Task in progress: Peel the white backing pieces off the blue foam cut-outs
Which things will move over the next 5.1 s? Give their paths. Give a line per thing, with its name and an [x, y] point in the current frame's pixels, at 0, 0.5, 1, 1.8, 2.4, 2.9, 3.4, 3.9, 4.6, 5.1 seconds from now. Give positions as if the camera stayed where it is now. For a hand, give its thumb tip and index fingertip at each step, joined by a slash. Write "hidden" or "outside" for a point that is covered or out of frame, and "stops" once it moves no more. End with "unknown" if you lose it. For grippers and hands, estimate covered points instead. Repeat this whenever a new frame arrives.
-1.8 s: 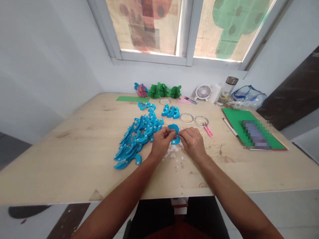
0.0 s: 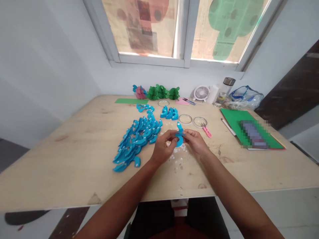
left hand: [177, 139]/[180, 134] [174, 140]/[179, 132] [176, 136]/[177, 131] [176, 135]/[177, 131] [176, 135]/[177, 139] [175, 135]/[175, 136] [175, 134]/[174, 134] [178, 139]/[175, 140] [177, 137]/[173, 139] [174, 134]/[172, 135]
right hand: [182, 133]/[182, 137] [182, 132]/[181, 135] [182, 132]/[181, 137] [181, 133]/[180, 137] [179, 136]/[181, 140] [178, 139]/[179, 140] [177, 138]/[179, 140] [177, 140]/[179, 142] [178, 138]/[178, 139] [178, 140]/[178, 141]

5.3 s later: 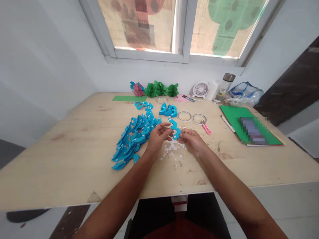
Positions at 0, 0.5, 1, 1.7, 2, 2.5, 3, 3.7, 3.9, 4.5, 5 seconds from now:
left hand: [173, 131]/[171, 125] [177, 139]/[180, 136] [179, 140]/[179, 135] [178, 134]/[177, 137] [176, 132]/[175, 136] [175, 133]/[175, 136] [174, 133]/[174, 133] [177, 136]/[178, 135] [177, 137]/[178, 134] [175, 136]/[177, 136] [176, 136]/[176, 138]

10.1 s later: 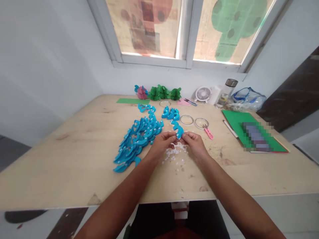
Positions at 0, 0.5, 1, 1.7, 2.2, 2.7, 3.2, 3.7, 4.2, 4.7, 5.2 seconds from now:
wavy blue foam cut-out: [178, 129] [178, 130] [179, 130] [180, 130] [180, 130] [179, 130] [175, 135] [176, 133] stops
left hand: [178, 137]/[179, 136] [176, 138]/[177, 138] [176, 140]/[178, 140] [179, 139]/[178, 140] [178, 138]/[178, 138] [180, 140]/[178, 140] [174, 134]/[172, 136] [178, 139]/[176, 141] [177, 138]/[176, 143] stops
right hand: [181, 135]/[180, 138] [185, 132]/[181, 136] [184, 132]/[181, 136] [183, 133]/[182, 137] [181, 136]/[180, 138] [181, 137]/[179, 139] [177, 141]/[177, 143] [179, 139]/[179, 141] [182, 136]/[181, 136] [179, 141]/[179, 142] [179, 142]/[179, 143]

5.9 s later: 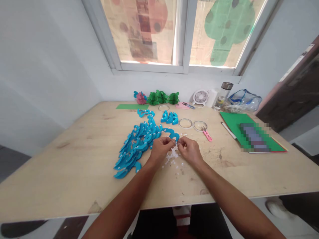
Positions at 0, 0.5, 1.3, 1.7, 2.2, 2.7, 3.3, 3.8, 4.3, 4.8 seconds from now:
wavy blue foam cut-out: [173, 135] [173, 135] [172, 133] [172, 134] [175, 136] [181, 147] [179, 150] stops
left hand: [177, 140]/[174, 147] [177, 140]/[174, 146] [174, 140]/[173, 144] [174, 140]/[173, 144] [174, 139]/[174, 139] [179, 146]/[179, 150] [176, 140]/[176, 144] [176, 143]/[178, 143] [176, 142]/[177, 144] [175, 142]/[175, 144]

